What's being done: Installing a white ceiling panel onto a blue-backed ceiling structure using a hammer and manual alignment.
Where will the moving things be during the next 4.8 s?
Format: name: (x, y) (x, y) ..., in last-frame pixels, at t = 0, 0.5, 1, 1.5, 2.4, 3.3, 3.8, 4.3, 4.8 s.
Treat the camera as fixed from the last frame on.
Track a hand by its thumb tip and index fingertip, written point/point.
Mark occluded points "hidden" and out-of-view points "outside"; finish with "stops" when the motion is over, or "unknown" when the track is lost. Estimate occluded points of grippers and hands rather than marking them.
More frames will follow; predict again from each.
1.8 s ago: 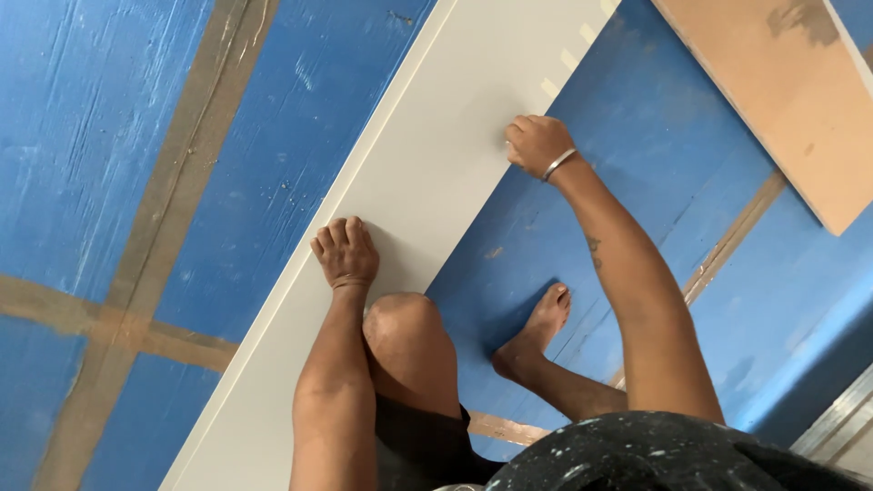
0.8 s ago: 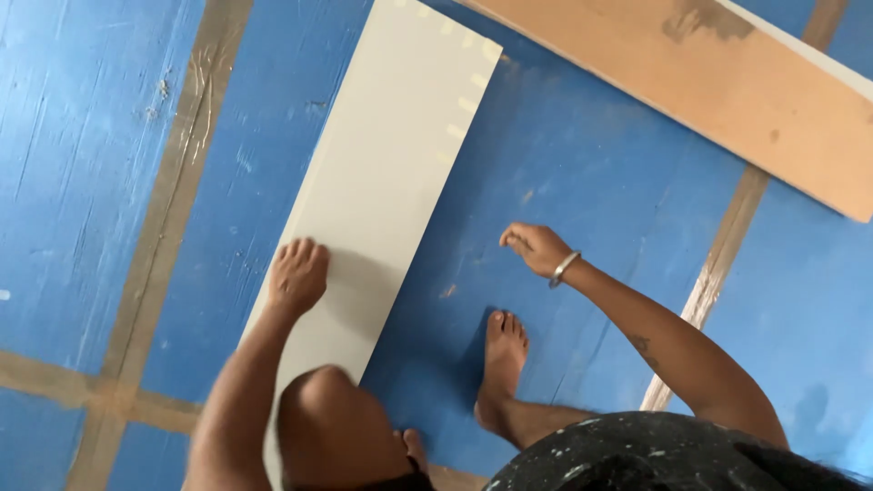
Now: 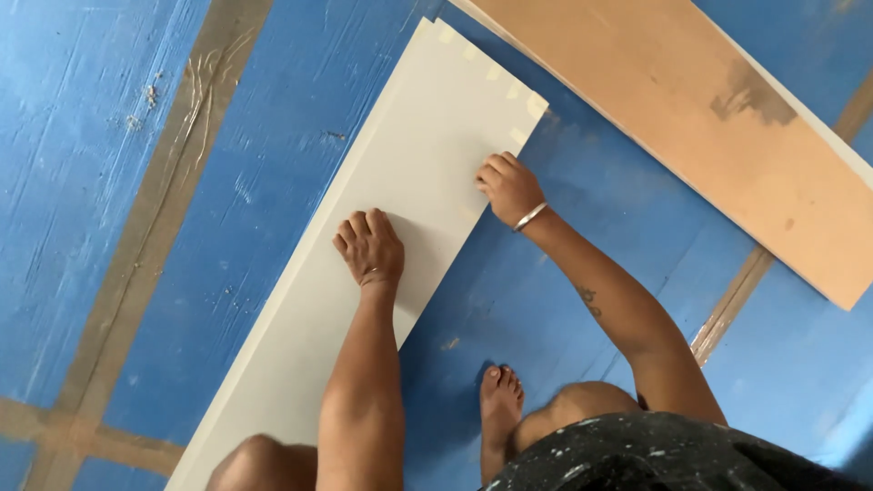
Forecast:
crumpled masking tape wad: hidden hidden hidden (492, 193) hidden (462, 214) (485, 214) (533, 182) hidden
right hand: (480, 184)/(480, 178) (479, 184)/(480, 179) (483, 180)/(485, 178) (499, 194)/(503, 193) (461, 208)/(461, 205) (471, 213)/(474, 212) (488, 218)/(481, 205) (530, 161)/(537, 172) (531, 142)/(538, 165)

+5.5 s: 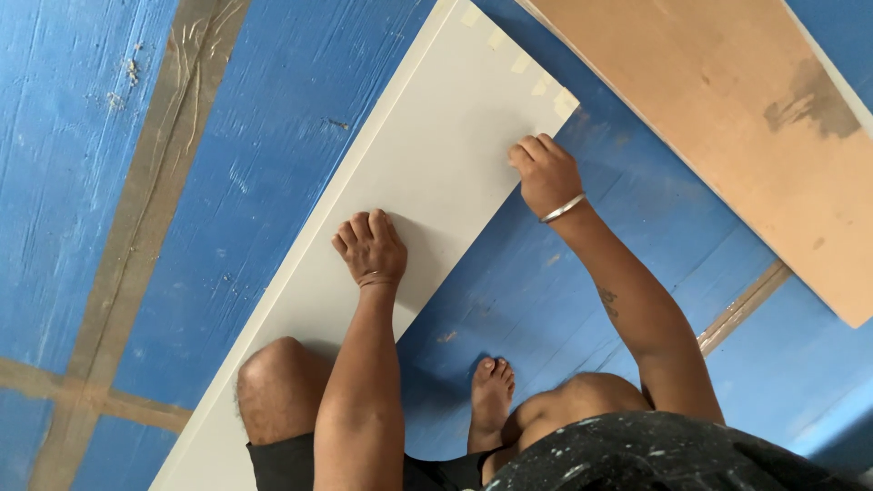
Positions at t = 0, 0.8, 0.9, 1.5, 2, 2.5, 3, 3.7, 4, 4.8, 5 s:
crumpled masking tape wad: hidden (523, 169) (540, 185) hidden hidden hidden (617, 143) (605, 111) (597, 109) (574, 103) (574, 101)
right hand: (514, 159)/(512, 158) (532, 171)/(534, 168) (554, 171)/(555, 174) (551, 129)/(543, 124) (536, 133)/(537, 133) (541, 128)/(545, 129) (600, 128)/(609, 135) (593, 93)/(593, 80) (560, 80)/(562, 77) (561, 94)/(569, 95) (563, 96)/(566, 95)

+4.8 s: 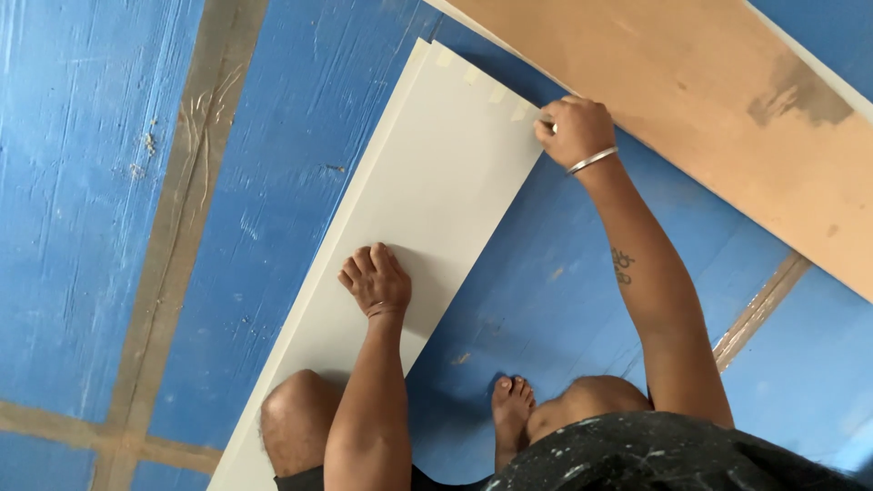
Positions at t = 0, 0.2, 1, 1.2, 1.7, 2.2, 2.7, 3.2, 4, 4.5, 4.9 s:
crumpled masking tape wad: (552, 127) (553, 124) (547, 123) (554, 113) (631, 94) (600, 110) (574, 124) hidden hidden hidden hidden
right hand: (539, 120)/(547, 120) (542, 121)/(545, 120) (547, 119)/(554, 123) (557, 113)/(563, 115) (616, 94)/(616, 92) (572, 110)/(568, 119) (562, 111)/(568, 116) (595, 134)/(588, 129) (544, 125)/(546, 125) stops

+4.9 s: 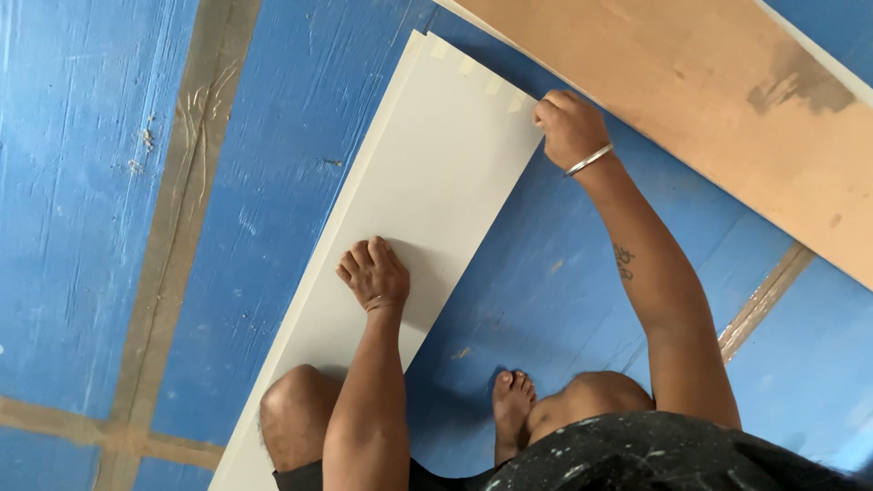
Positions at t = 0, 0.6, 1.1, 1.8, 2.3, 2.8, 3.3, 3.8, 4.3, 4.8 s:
crumpled masking tape wad: hidden hidden (587, 120) (525, 101) (532, 98) (515, 114) (523, 101) (571, 64) (503, 87) (507, 87)
right hand: (541, 118)/(540, 120) (542, 119)/(550, 118) (559, 108)/(570, 115) (511, 107)/(521, 86) (523, 98)/(526, 90) (517, 109)/(522, 112) (518, 103)/(529, 98) (560, 65)/(548, 59) (492, 92)/(500, 76) (496, 89)/(508, 81)

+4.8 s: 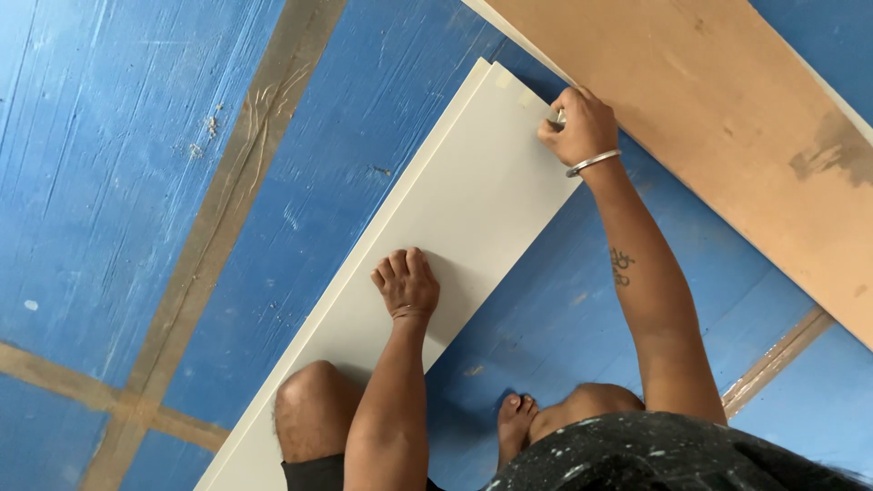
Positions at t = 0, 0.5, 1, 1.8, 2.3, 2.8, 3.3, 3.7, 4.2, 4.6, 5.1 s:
crumpled masking tape wad: (557, 119) (551, 130) (627, 84) hidden hidden hidden hidden (614, 45) (516, 94) stops
right hand: (546, 119)/(559, 113) (544, 124)/(549, 127) (614, 80)/(618, 78) (554, 88)/(559, 100) (531, 102)/(540, 108) (537, 104)/(544, 106) (535, 107)/(543, 109) (603, 46)/(602, 31) (518, 86)/(516, 88) (520, 90)/(524, 92) (520, 92)/(520, 87)

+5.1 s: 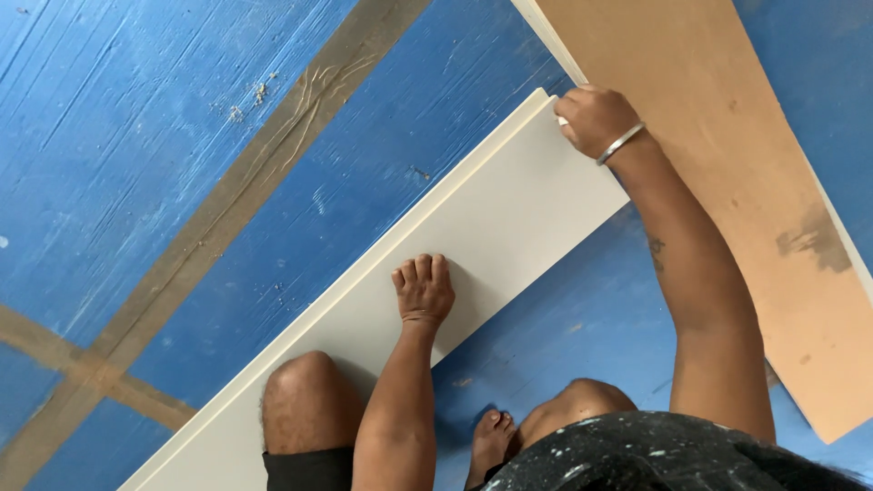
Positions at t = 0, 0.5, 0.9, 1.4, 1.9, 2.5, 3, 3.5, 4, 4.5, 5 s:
crumpled masking tape wad: (562, 121) (557, 116) (637, 80) hidden hidden hidden hidden (635, 60) (580, 166) (536, 252) (500, 324)
right hand: (563, 120)/(565, 115) (563, 115)/(567, 116) (645, 68)/(648, 63) (525, 97)/(531, 92) (534, 105)/(533, 102) (542, 102)/(540, 103) (533, 109)/(539, 105) (624, 65)/(622, 61) (525, 255)/(524, 260) (496, 289)/(489, 289) (496, 312)/(482, 305)

